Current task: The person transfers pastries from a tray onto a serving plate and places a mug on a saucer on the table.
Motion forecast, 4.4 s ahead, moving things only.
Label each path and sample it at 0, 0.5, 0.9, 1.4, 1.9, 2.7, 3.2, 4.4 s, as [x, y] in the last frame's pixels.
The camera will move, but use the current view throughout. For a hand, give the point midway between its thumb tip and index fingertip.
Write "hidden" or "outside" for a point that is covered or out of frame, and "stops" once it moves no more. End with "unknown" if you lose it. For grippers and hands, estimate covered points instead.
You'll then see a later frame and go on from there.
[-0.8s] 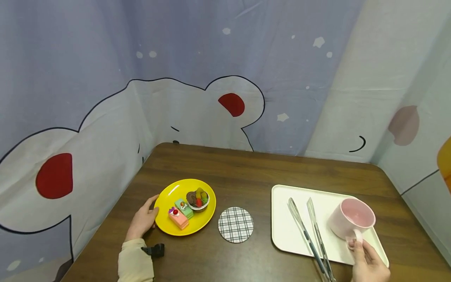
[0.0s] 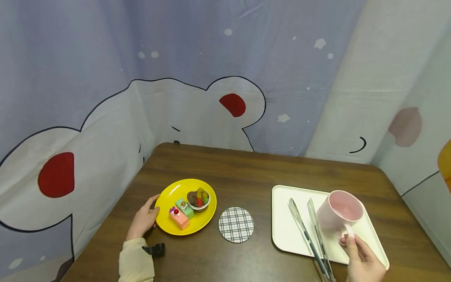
pink mug: [340, 212] [321, 207] [298, 204] [281, 202] [261, 202] [242, 203] [238, 206] [238, 209]
right hand: [344, 232] [329, 225] [306, 222] [289, 220] [270, 216] [253, 215] [250, 216] [242, 225]

